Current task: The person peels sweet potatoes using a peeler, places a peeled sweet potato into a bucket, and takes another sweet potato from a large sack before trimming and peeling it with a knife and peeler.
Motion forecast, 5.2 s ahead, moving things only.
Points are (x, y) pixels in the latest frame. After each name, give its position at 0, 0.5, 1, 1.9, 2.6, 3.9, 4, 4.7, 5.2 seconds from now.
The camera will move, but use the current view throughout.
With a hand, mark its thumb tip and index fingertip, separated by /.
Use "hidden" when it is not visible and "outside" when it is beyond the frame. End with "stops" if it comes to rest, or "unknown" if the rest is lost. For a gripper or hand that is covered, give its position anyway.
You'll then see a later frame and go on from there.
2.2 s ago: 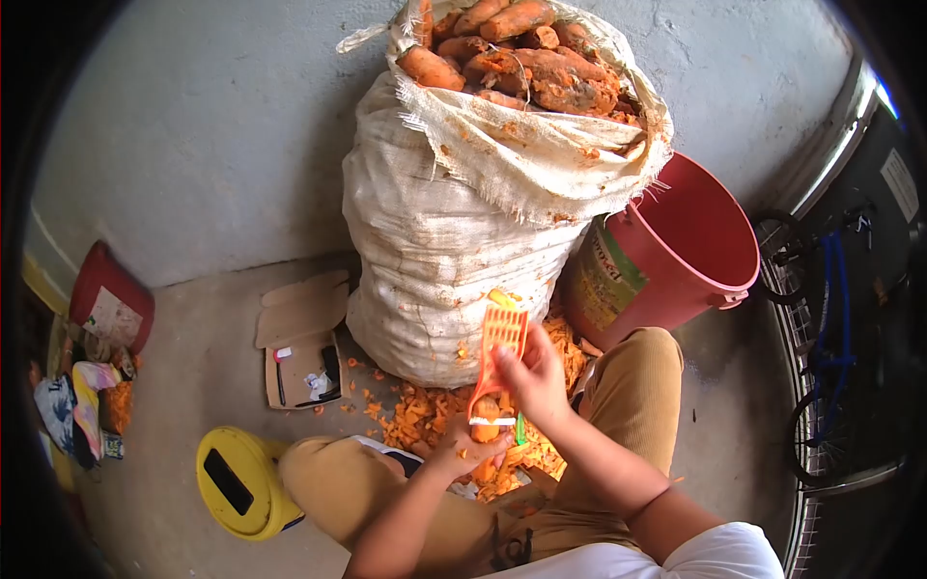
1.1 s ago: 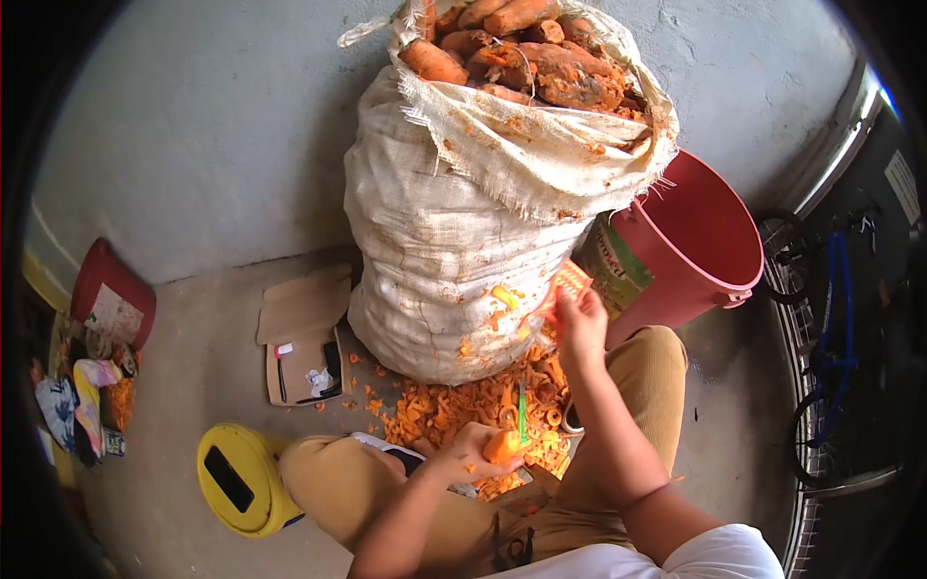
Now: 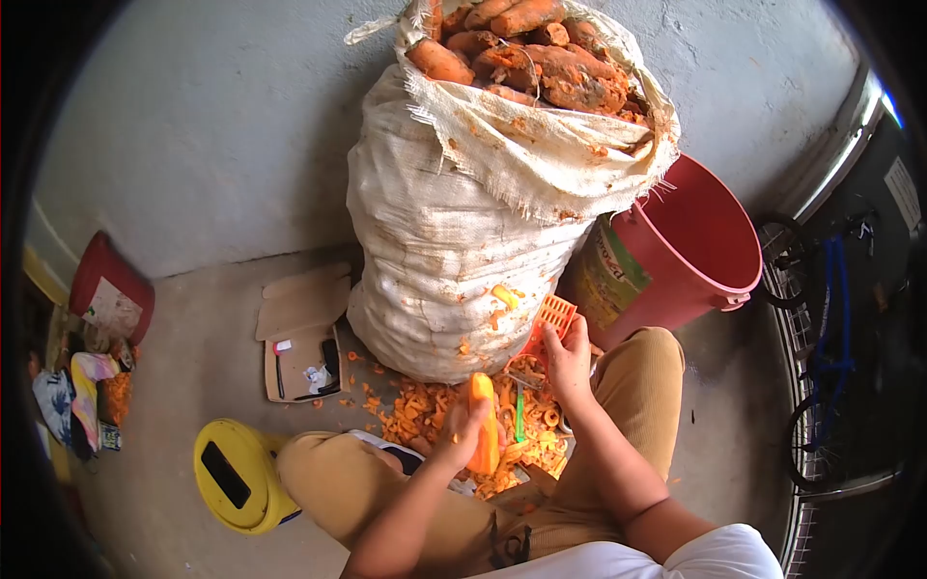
orange plastic peeler: (543, 336) (541, 342) (587, 346) hidden (531, 370) (511, 364) (511, 362) (513, 360) (527, 362)
slender peeled sweet potato: (484, 423) (475, 412) (500, 404) (764, 213) hidden hidden hidden hidden hidden
thick tapered sweet potato: (432, 20) (432, 20) (432, 20) (432, 20) (432, 20) (426, 19) (419, 24) (405, 35) (402, 183)
left hand: (483, 397)/(496, 408) (453, 377)/(491, 383) (502, 408)/(490, 387) (755, 191)/(754, 156) (444, 12)/(433, 16) (446, 11)/(402, 24) (439, 13)/(400, 25) (395, 74)/(378, 32) (409, 221)/(357, 207)
right hand: (548, 322)/(552, 313) (547, 324)/(551, 318) (590, 335)/(592, 328) (532, 372)/(524, 365) (539, 369)/(532, 357) (515, 351)/(506, 361) (515, 354)/(507, 358) (519, 359)/(508, 347) (528, 360)/(521, 356)

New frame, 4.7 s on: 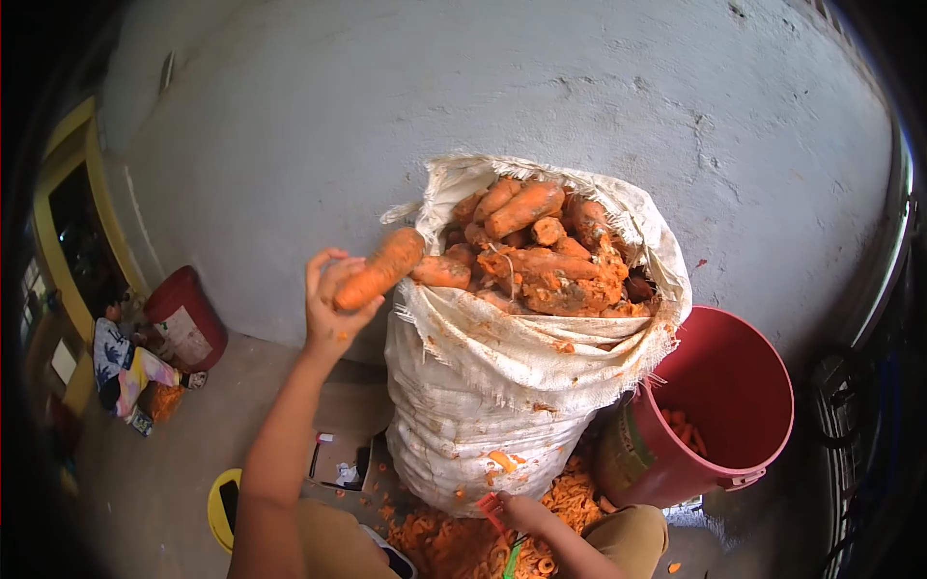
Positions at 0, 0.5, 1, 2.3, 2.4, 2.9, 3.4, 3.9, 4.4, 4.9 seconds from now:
orange plastic peeler: (492, 512) (504, 517) (524, 515) (455, 535) (447, 532) (437, 534) (425, 543) (457, 525) (440, 533) (433, 537)
thick tapered sweet potato: (380, 269) (367, 389) (421, 479) (424, 537) (425, 536) (422, 540) (424, 553) (433, 544) (441, 550) (432, 550)
left hand: (379, 297)/(360, 266) (369, 414)/(340, 395) (389, 496)/(397, 485) (415, 520)/(443, 521) (417, 522)/(445, 524) (418, 520)/(443, 528) (421, 525)/(444, 527) (418, 530)/(447, 537) (424, 532)/(452, 537) (418, 531)/(445, 534)
right hand: (497, 514)/(494, 501) (503, 516)/(502, 511) (525, 517)/(527, 505) (460, 529)/(466, 513) (451, 525)/(459, 512) (446, 522)/(455, 511) (429, 541)/(441, 527) (462, 521)/(475, 509) (447, 529)/(461, 518) (441, 535)/(456, 521)

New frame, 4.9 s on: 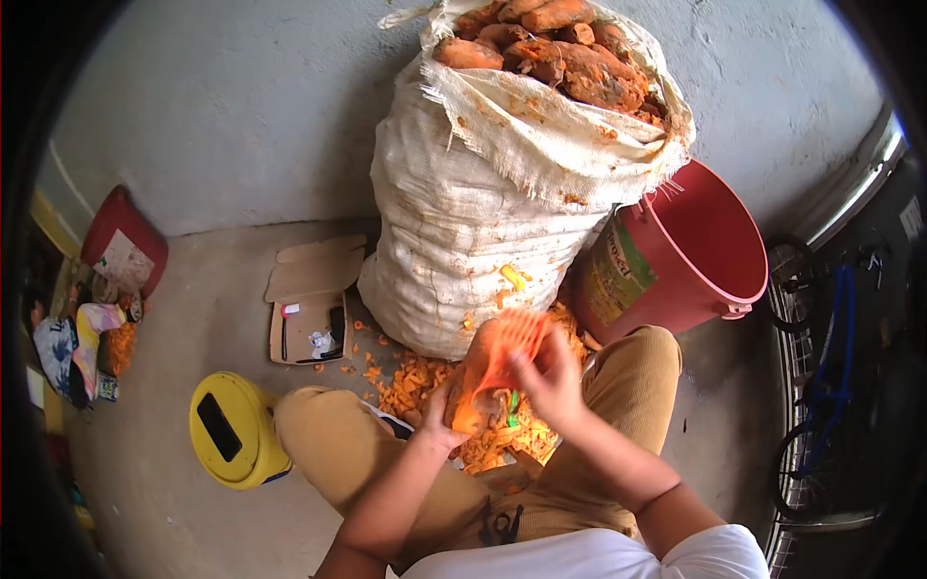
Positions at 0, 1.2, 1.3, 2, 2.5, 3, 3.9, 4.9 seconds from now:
orange plastic peeler: (503, 355) (514, 339) (563, 291) (531, 325) (520, 334) (554, 302) (494, 363) (490, 372)
thick tapered sweet potato: (475, 388) (490, 403) (497, 394) (495, 403) (494, 405) (484, 381) (473, 365) (473, 386)
left hand: (454, 368)/(487, 364) (468, 378)/(500, 381) (470, 381)/(504, 385) (477, 381)/(492, 368) (483, 391)/(498, 373) (465, 374)/(488, 372) (456, 363)/(483, 360) (453, 365)/(486, 362)
right hand: (515, 348)/(526, 327) (521, 338)/(534, 315) (570, 290)/(580, 282) (536, 325)/(546, 307) (522, 332)/(537, 312) (558, 300)/(566, 291) (502, 351)/(510, 339) (493, 365)/(504, 349)

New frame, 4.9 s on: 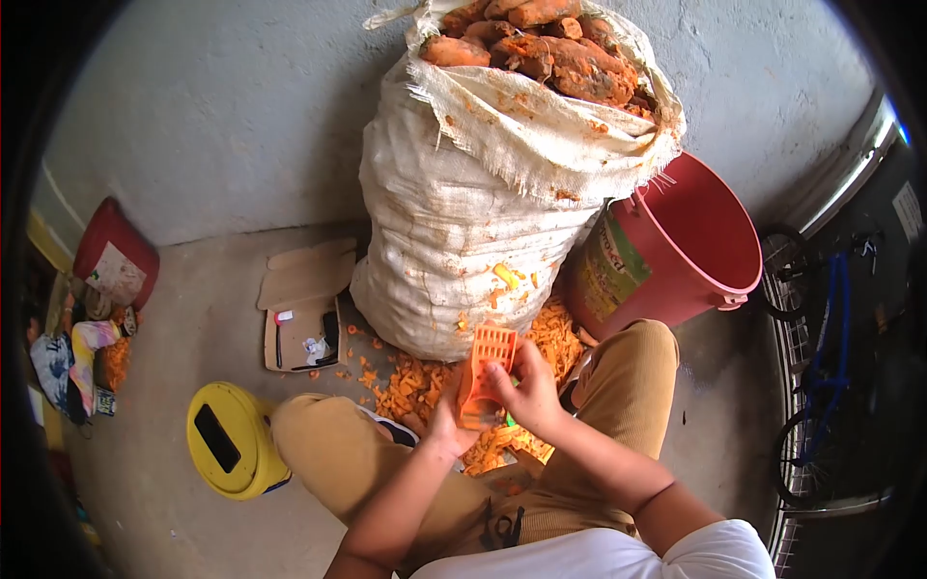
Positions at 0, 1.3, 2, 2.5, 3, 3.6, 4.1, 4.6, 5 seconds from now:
orange plastic peeler: (487, 373) (578, 285) (491, 379) (498, 359) (541, 331) (499, 358) (510, 353) (593, 273) (529, 326)
thick tapered sweet potato: (471, 388) (491, 390) (473, 378) (472, 365) (478, 374) (477, 360) (481, 381) (502, 406) (491, 395)
left hand: (449, 367)/(482, 363) (463, 380)/(494, 385) (461, 371)/(490, 366) (454, 363)/(481, 357) (453, 371)/(488, 372) (453, 357)/(483, 353) (456, 366)/(490, 368) (483, 390)/(513, 403) (466, 375)/(503, 384)
right hand: (490, 366)/(500, 349) (582, 277)/(589, 278) (493, 374)/(505, 354) (504, 345)/(510, 336) (551, 320)/(555, 314) (506, 344)/(514, 340) (520, 341)/(523, 328) (608, 263)/(608, 266) (541, 319)/(551, 311)

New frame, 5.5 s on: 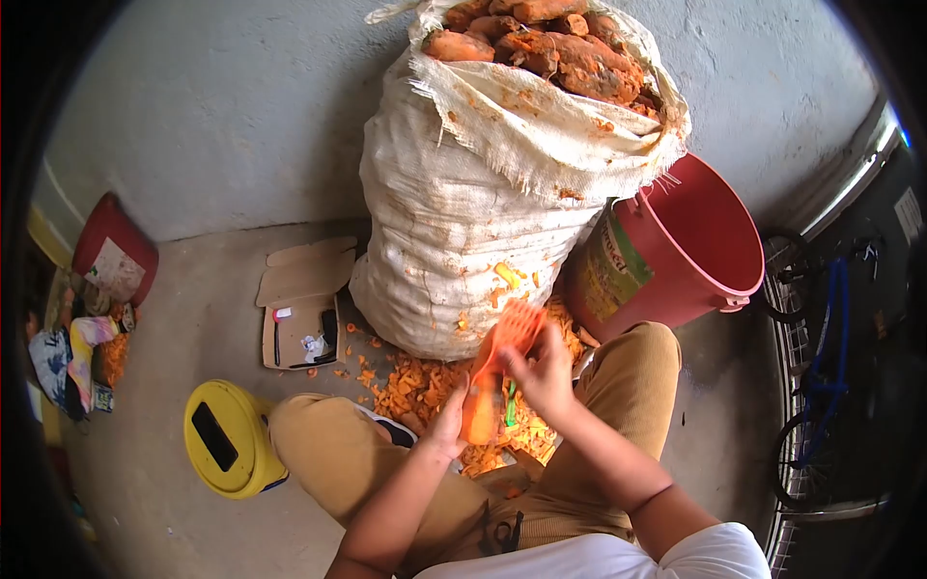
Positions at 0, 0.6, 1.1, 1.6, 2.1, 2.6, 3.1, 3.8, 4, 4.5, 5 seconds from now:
orange plastic peeler: (507, 343) (577, 278) (578, 273) (501, 368) (497, 372) (492, 371) (498, 363) (612, 273) (509, 350) (508, 348) (521, 312)
thick tapered sweet potato: (484, 395) (495, 395) (493, 395) (474, 368) (474, 371) (475, 374) (483, 403) (493, 397) (488, 404) (488, 401) (488, 383)
left hand: (462, 378)/(498, 385) (472, 383)/(503, 393) (472, 383)/(501, 395) (457, 361)/(488, 358) (456, 362)/(485, 360) (454, 363)/(488, 366) (462, 374)/(493, 378) (472, 383)/(502, 392) (469, 378)/(497, 384) (471, 382)/(494, 383) (466, 370)/(492, 374)
right hand: (504, 348)/(528, 315) (573, 274)/(590, 268) (569, 274)/(589, 262) (499, 367)/(512, 343) (494, 371)/(509, 347) (492, 370)/(506, 345) (495, 365)/(516, 334) (611, 267)/(627, 264) (517, 342)/(537, 314) (502, 350)/(523, 320) (524, 303)/(537, 294)

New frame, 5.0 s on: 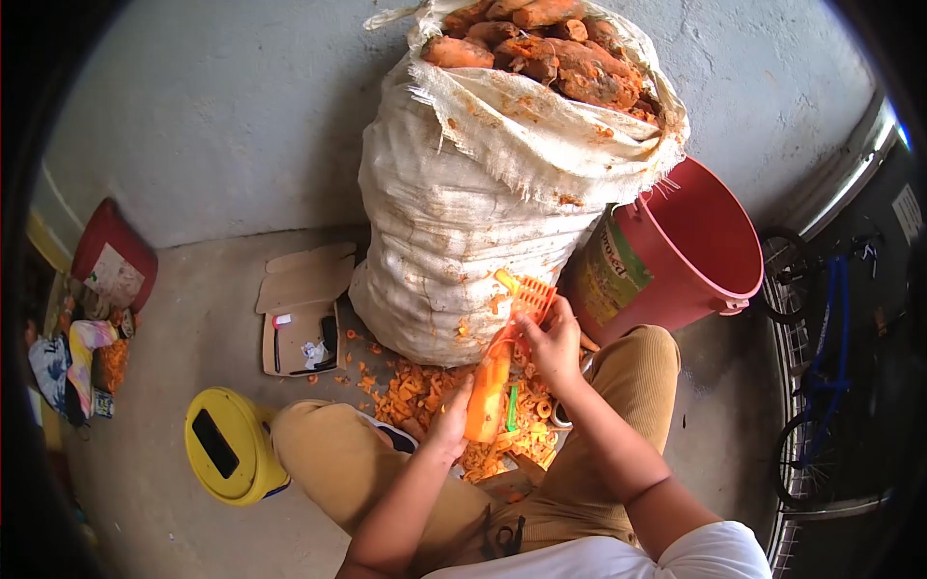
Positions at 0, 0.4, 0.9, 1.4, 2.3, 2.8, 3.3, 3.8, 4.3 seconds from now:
orange plastic peeler: (521, 318) (566, 296) (489, 383) (577, 305) (489, 391) (509, 367) (558, 307) (568, 298) (511, 352)
thick tapered sweet potato: (490, 389) (487, 389) (471, 384) (476, 390) (475, 386) (479, 390) (494, 405) (497, 405) (489, 398)
left hand: (468, 377)/(493, 381) (468, 381)/(498, 385) (465, 372)/(492, 368) (455, 377)/(487, 380) (465, 372)/(497, 370) (463, 376)/(497, 381) (473, 388)/(503, 396) (479, 394)/(503, 398) (464, 381)/(496, 386)
right hand: (525, 310)/(538, 300) (564, 294)/(576, 281) (486, 386)/(499, 360) (574, 306)/(590, 292) (483, 394)/(496, 362) (506, 367)/(522, 336) (553, 310)/(567, 296) (564, 295)/(584, 287) (511, 347)/(527, 333)

